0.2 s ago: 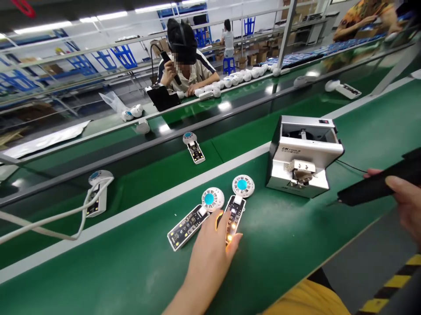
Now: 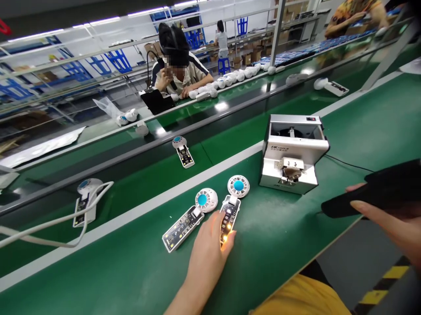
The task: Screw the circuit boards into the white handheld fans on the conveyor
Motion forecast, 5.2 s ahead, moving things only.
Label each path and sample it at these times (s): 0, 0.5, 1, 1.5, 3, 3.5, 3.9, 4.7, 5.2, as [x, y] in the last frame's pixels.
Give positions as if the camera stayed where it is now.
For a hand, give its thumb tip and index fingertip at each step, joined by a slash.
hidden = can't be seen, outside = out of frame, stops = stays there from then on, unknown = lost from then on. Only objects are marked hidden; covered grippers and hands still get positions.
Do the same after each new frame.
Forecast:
black electric screwdriver: [375, 192] [390, 186] [394, 184] [394, 184] outside outside [410, 162] outside outside
white handheld fan: [232, 208] [228, 207] [227, 208] [229, 210] [294, 205] [292, 206] [291, 206] [295, 205] [290, 204]
left hand: [232, 231]/[228, 212] [224, 233]/[224, 213] [223, 233]/[224, 214] [227, 234]/[228, 216] [270, 212]/[276, 203] stops
right hand: [357, 186]/[367, 188] [339, 191]/[355, 168] [341, 185]/[361, 163] [335, 191]/[355, 164] [341, 130]/[362, 121] [338, 159]/[355, 143] [326, 162]/[342, 150] [344, 134]/[373, 117] [354, 179]/[370, 163]

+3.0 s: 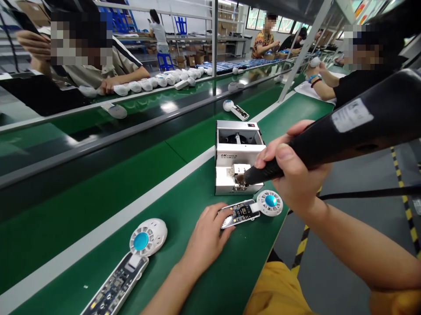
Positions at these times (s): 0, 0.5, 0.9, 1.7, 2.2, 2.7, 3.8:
black electric screwdriver: [339, 131] [334, 159] [312, 161] [334, 141] [337, 181] [328, 194] [282, 168]
left hand: [230, 225]/[234, 214] [230, 225]/[234, 214] [231, 225]/[234, 214] [230, 226]/[234, 216] [231, 226]/[234, 215] [232, 227]/[234, 217] [228, 229]/[224, 200]
right hand: [278, 146]/[291, 137] [279, 173]/[288, 156] [270, 174]/[279, 160] [282, 151]/[299, 134] [293, 191]/[300, 173] [278, 209]/[284, 191] [237, 190]/[245, 169]

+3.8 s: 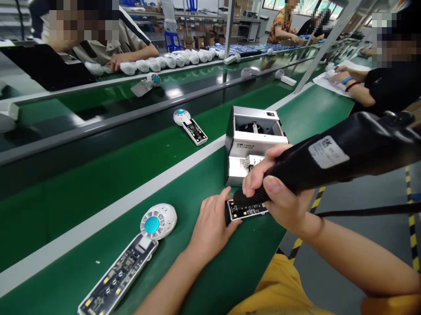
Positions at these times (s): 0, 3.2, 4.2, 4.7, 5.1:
black electric screwdriver: [322, 159] [305, 197] [383, 163] [402, 141] [363, 164]
white handheld fan: [253, 207] [143, 155] [89, 183] stops
white handheld fan: [132, 256] [132, 256] [232, 234] [253, 209] [253, 210]
left hand: [235, 220]/[233, 191] [124, 165]/[136, 166] [209, 251]/[219, 233] [237, 224]/[243, 211] [238, 224]/[244, 211]
right hand: [262, 181]/[272, 158] [300, 192]/[310, 167] [336, 163]/[354, 140] [323, 154]/[337, 137] [290, 180]/[302, 160]

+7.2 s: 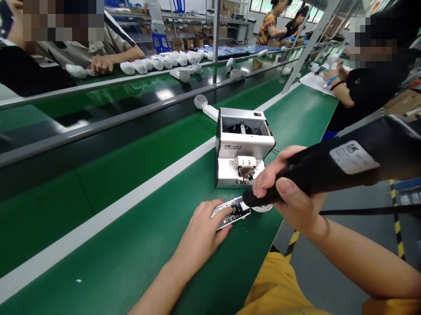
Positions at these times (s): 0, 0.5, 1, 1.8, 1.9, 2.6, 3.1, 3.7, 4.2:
black electric screwdriver: [335, 163] [301, 156] [342, 147] [335, 193] [329, 192] [346, 159] [321, 162] [266, 162] [342, 137]
white handheld fan: [239, 209] [238, 210] [242, 208] [238, 209] [238, 209] [238, 210] [243, 213] [243, 214] [249, 210]
left hand: [226, 224]/[232, 211] [228, 224]/[234, 211] [226, 225]/[232, 212] [226, 225]/[232, 211] [227, 225]/[232, 211] [218, 232]/[217, 204] [227, 226]/[226, 205] [230, 226]/[225, 206] [226, 225]/[228, 207]
right hand: [277, 181]/[285, 159] [249, 177]/[259, 160] [299, 151]/[314, 132] [278, 203]/[286, 180] [278, 204]/[283, 183] [315, 167]/[331, 142] [266, 180]/[273, 156] [216, 191]/[225, 173] [293, 144]/[314, 123]

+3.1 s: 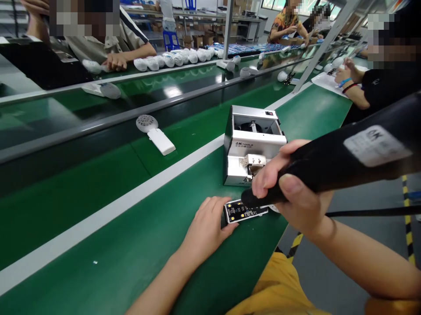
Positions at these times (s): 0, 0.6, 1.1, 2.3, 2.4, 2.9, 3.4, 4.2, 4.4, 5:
black electric screwdriver: [342, 159] [281, 159] [366, 135] [314, 226] [315, 219] [316, 202] [317, 192] [309, 184] [313, 184] outside
white handheld fan: [251, 209] [251, 211] [259, 206] [242, 217] [240, 217] [83, 161] [8, 180] stops
white handheld fan: [156, 135] [156, 135] [156, 135] [156, 135] [156, 135] [156, 135] outside [227, 214] [231, 213] [253, 201]
left hand: [232, 223]/[232, 202] [236, 223]/[232, 203] [232, 222]/[235, 204] [236, 223]/[239, 211] [236, 226]/[240, 207] [118, 177]/[136, 179] [11, 212]/outside [204, 216]/[207, 199] [204, 224]/[209, 204] [230, 216]/[237, 196]
right hand: [283, 175]/[290, 153] [229, 185]/[238, 169] [313, 141]/[336, 120] [250, 241]/[257, 204] unknown

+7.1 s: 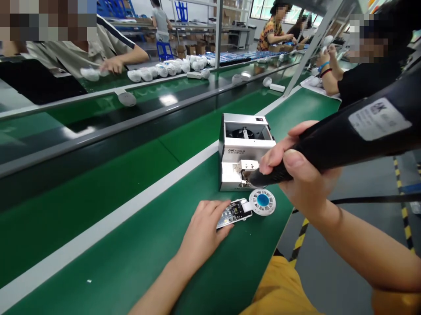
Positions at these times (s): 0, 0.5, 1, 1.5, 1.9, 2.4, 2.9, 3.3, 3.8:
black electric screwdriver: [349, 136] [325, 190] [339, 180] [335, 156] [290, 167] [260, 159] [270, 163] [252, 158] [355, 144]
right hand: [284, 155]/[295, 139] [273, 205]/[277, 182] [296, 188]/[300, 163] [283, 168]/[290, 148] [240, 192]/[245, 168] [218, 189]/[228, 168] [226, 189]/[235, 166] [210, 190]/[219, 170] [308, 147]/[322, 131]

